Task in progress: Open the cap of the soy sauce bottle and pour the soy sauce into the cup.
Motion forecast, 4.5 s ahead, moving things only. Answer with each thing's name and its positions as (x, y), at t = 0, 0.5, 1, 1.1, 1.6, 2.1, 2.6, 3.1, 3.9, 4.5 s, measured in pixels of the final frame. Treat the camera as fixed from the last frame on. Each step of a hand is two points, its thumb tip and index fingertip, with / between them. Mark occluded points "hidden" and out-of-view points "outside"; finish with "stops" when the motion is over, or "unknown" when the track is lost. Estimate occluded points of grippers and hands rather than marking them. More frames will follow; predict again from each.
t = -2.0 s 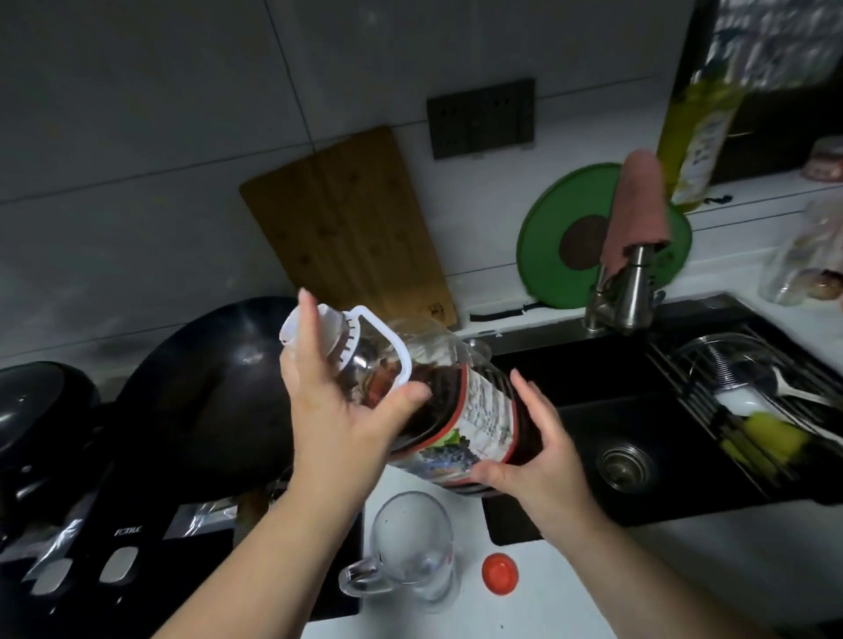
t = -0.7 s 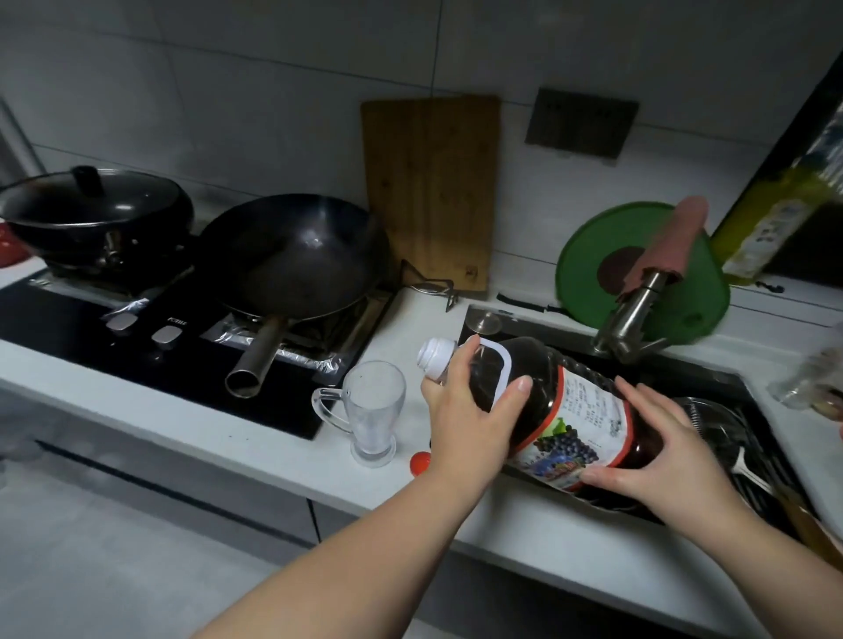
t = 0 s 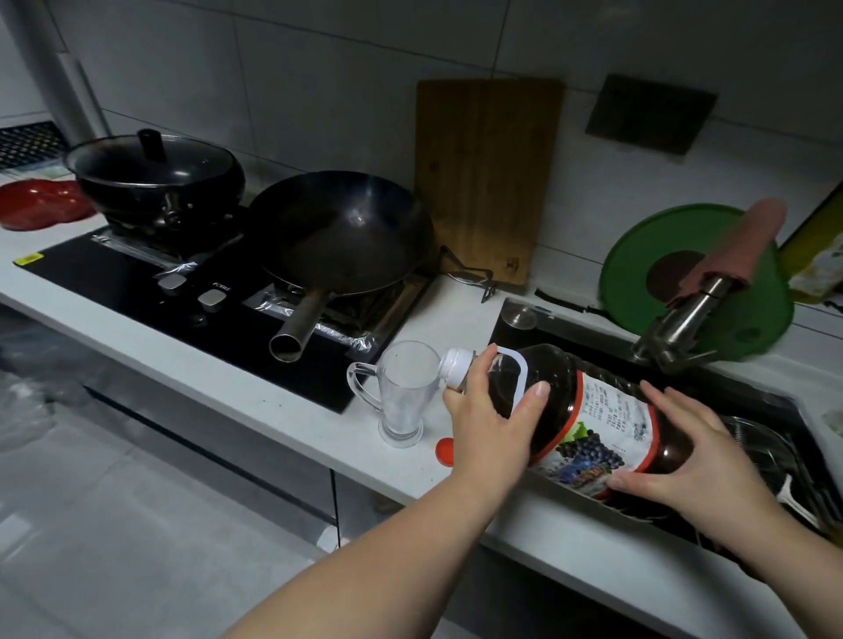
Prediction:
large soy sauce bottle with grape label: (582, 422) (579, 421) (574, 412) (574, 412) stops
left hand: (545, 387)/(501, 344) (544, 385)/(498, 343) (537, 375)/(493, 335) (537, 375)/(492, 335) (537, 375)/(494, 335) (527, 372)/(486, 334) (525, 369)/(485, 334) stops
right hand: (607, 492)/(630, 381) (607, 493)/(627, 382) (603, 483)/(623, 371) (602, 483)/(625, 370) (606, 482)/(629, 368) (602, 476)/(626, 362) (606, 473)/(629, 359) stops

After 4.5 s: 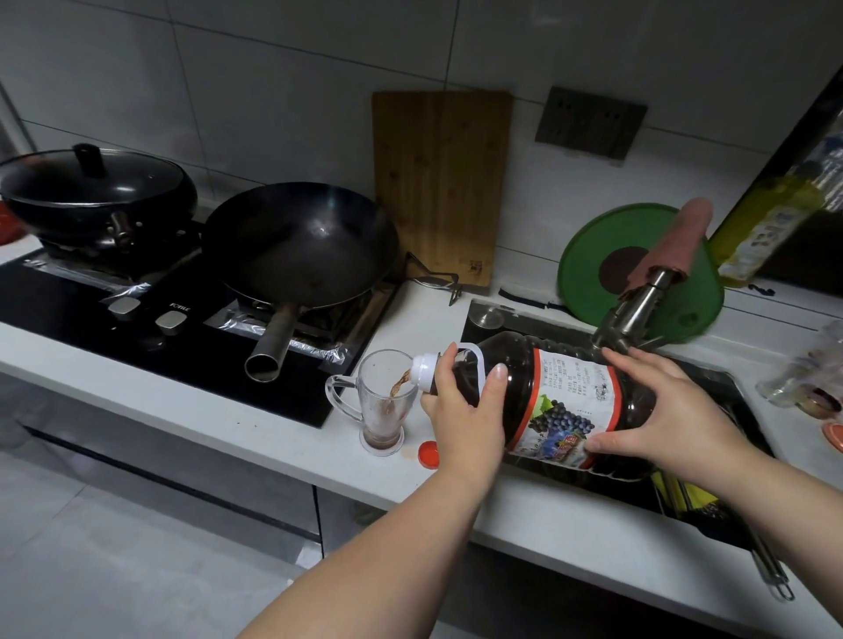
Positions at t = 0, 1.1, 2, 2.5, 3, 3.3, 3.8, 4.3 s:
large soy sauce bottle with grape label: (545, 399) (546, 390) (545, 386) (547, 384) (544, 382) (542, 381) stops
left hand: (497, 367)/(457, 339) (498, 357)/(460, 333) (498, 355)/(461, 331) stops
right hand: (584, 454)/(594, 347) (586, 444)/(595, 339) (585, 435)/(594, 332) (586, 433)/(595, 330) (584, 430)/(593, 326) (582, 426)/(592, 324) (585, 426)/(595, 322) (588, 422)/(599, 320)

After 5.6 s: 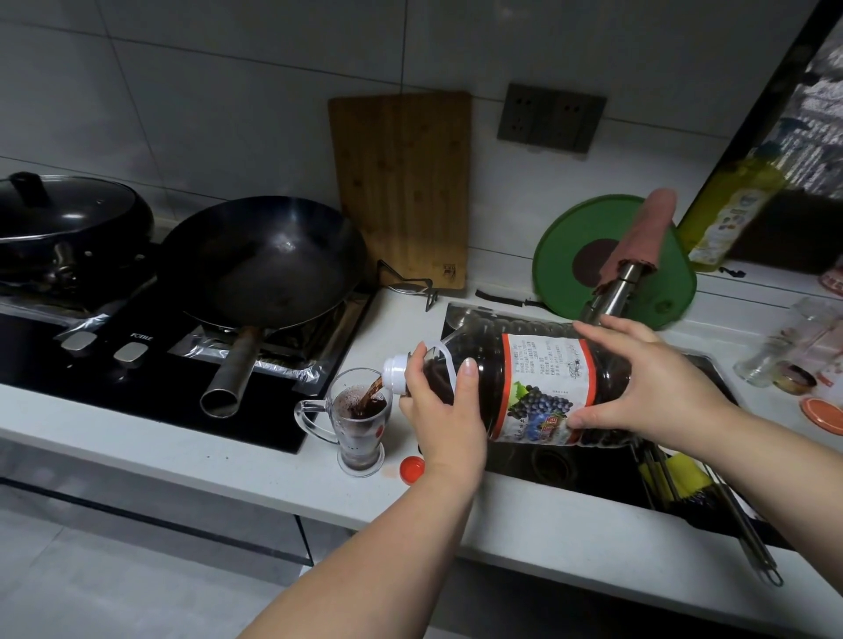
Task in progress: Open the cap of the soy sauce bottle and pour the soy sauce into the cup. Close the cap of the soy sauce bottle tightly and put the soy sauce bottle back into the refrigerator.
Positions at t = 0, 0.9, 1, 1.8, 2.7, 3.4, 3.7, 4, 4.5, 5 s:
large soy sauce bottle with grape label: (519, 382) (521, 377) (526, 374) (549, 457) (592, 494) (560, 477) (566, 478) (618, 500) (621, 506) (599, 497)
red bottle cap: (412, 469) (412, 469) (412, 469) (412, 469) (412, 469) (485, 419) (532, 387) (596, 343) (636, 377) (604, 390)
left hand: (463, 361)/(427, 340) (473, 348)/(432, 324) (481, 336)/(437, 310) (597, 448)/(574, 364) (512, 540)/(509, 457) (436, 477)/(440, 442) (448, 443)/(465, 384) (604, 358)/(550, 279) (638, 428)/(565, 332) (615, 451)/(573, 395)
right hand: (565, 428)/(569, 319) (562, 432)/(587, 305) (560, 428)/(598, 301) (524, 514)/(570, 446) (573, 430)/(621, 363) (566, 450)/(599, 407) (569, 457)/(598, 407) (633, 405)/(653, 326) (614, 413)/(596, 348) (578, 414)/(591, 376)

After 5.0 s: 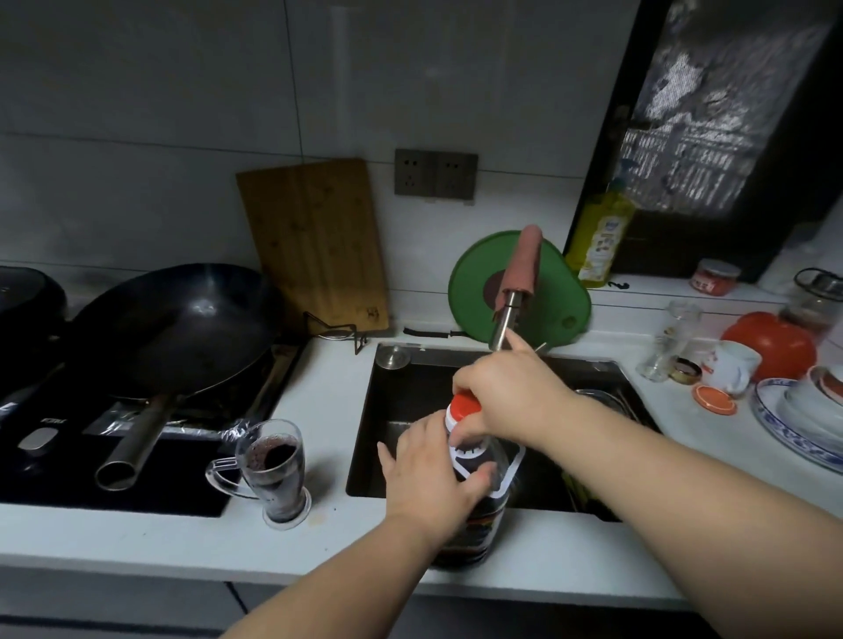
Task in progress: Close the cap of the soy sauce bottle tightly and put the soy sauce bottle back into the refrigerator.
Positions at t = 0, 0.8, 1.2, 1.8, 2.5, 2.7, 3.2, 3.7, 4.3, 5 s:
large soy sauce bottle with grape label: (472, 503) (476, 506) (480, 505) (476, 504) (476, 504) (477, 504) (480, 513) (493, 539) outside hidden
red bottle cap: (465, 407) (466, 412) (470, 411) (470, 407) (472, 409) (475, 408) (478, 412) (491, 430) (333, 576) hidden
left hand: (489, 460)/(455, 415) (493, 461)/(455, 416) (489, 462)/(454, 417) (493, 459)/(456, 420) (496, 464)/(457, 422) (489, 443)/(465, 412) (511, 457)/(484, 420) (520, 472)/(496, 429) (401, 607)/(362, 511) unknown
right hand: (446, 432)/(460, 396) (460, 423)/(498, 397) (452, 428)/(487, 395) (442, 409)/(490, 408) (441, 419)/(491, 412) (481, 440)/(487, 411) (476, 502)/(489, 417) (475, 522)/(488, 420) (332, 637)/(332, 489) unknown

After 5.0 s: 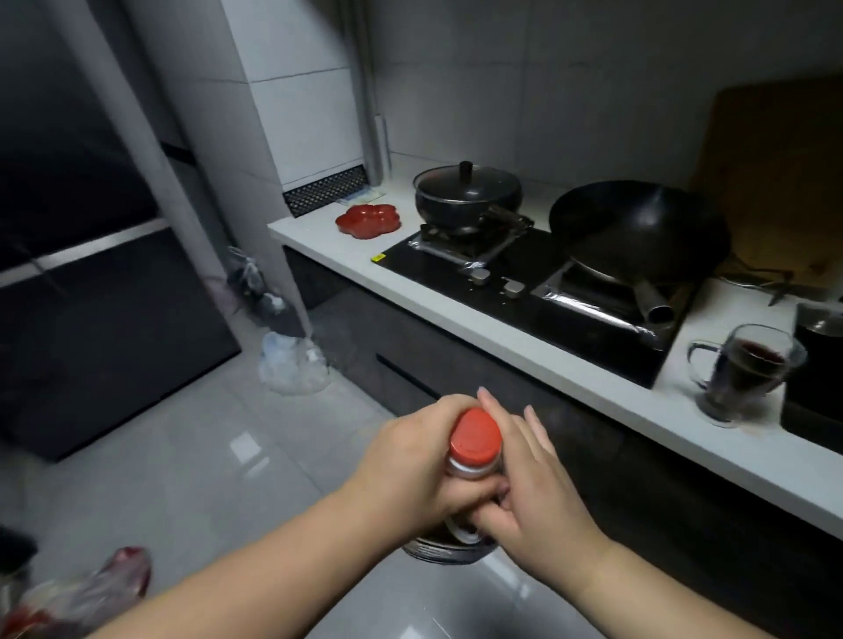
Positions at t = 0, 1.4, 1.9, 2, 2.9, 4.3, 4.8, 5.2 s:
large soy sauce bottle with grape label: (453, 520) (114, 291) (43, 259) (42, 255) outside outside (2, 240) (36, 223)
red bottle cap: (474, 437) (98, 263) (29, 234) (28, 232) outside outside (6, 222) (32, 197)
dark grey refrigerator door: (59, 125) (59, 125) (59, 125) (59, 125) (59, 125) (64, 161) (26, 145) (50, 129)
left hand: (513, 485)/(491, 410) (125, 267)/(115, 251) (61, 243)/(50, 229) (58, 240)/(46, 229) outside (2, 231)/(2, 221) (17, 224)/(18, 211) (46, 202)/(42, 191)
right hand: (463, 494)/(471, 388) (103, 284)/(95, 252) (29, 244)/(15, 221) (28, 239)/(13, 217) outside (39, 220)/(61, 246) (9, 204)/(24, 187) (57, 200)/(68, 189)

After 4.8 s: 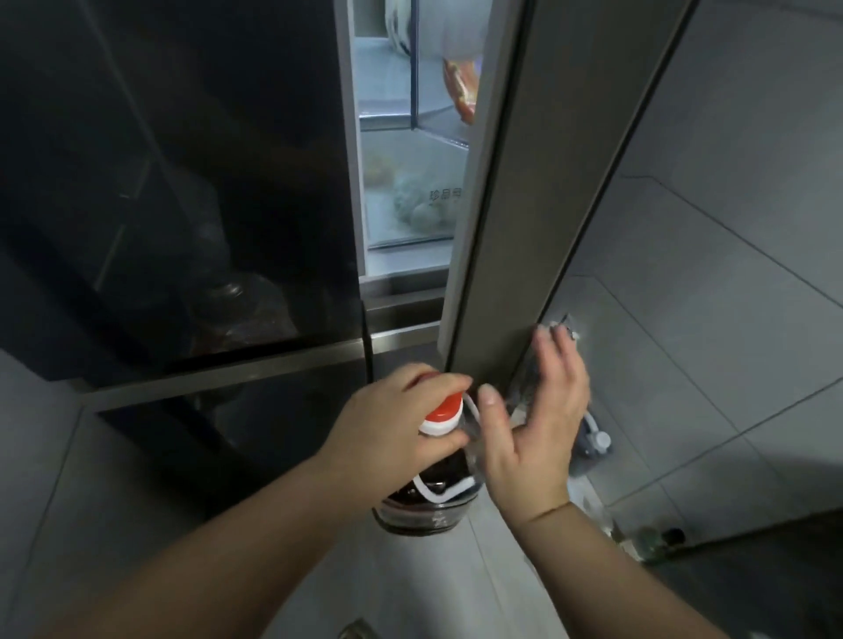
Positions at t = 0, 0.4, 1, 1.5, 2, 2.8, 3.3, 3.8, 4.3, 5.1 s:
large soy sauce bottle with grape label: (428, 481) (636, 620) outside outside (838, 234) (615, 105) (620, 54) (557, 73) (524, 91) (526, 71)
red bottle cap: (441, 401) (638, 478) outside outside outside outside outside outside outside outside
dark grey refrigerator door: (566, 171) (740, 172) outside outside outside outside outside outside hidden hidden
dark grey refrigerator door: (178, 184) (178, 184) (178, 184) (178, 184) (178, 184) (178, 184) (178, 184) outside outside outside
left hand: (473, 430)/(474, 370) (703, 546)/(661, 444) outside outside outside outside (418, 43)/outside (369, 84)/outside (381, 75)/outside (364, 129)/(340, 32)
right hand: (490, 382)/(535, 327) (660, 464)/(663, 389) outside outside outside outside outside outside outside outside

